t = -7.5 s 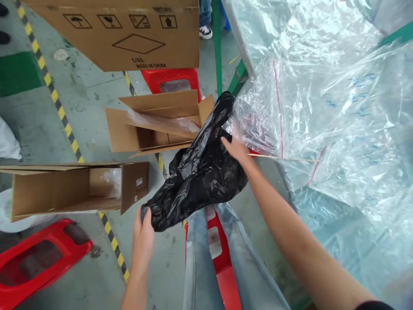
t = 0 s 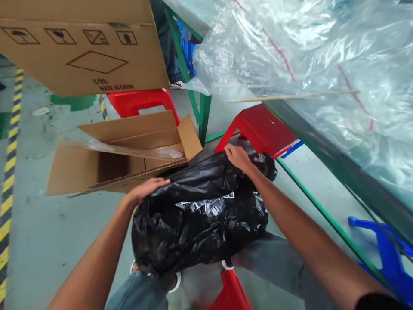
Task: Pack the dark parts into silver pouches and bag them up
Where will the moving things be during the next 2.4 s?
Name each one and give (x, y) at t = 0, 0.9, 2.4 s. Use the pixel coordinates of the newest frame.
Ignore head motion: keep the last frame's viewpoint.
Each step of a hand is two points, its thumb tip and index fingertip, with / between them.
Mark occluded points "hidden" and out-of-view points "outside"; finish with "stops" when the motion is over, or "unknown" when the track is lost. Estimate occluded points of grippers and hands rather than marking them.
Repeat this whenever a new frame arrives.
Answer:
left hand: (171, 178)/(168, 184) (157, 252)/(166, 245) (146, 179)/(144, 175)
right hand: (226, 150)/(224, 152) (257, 238)/(251, 236) (231, 165)/(236, 155)

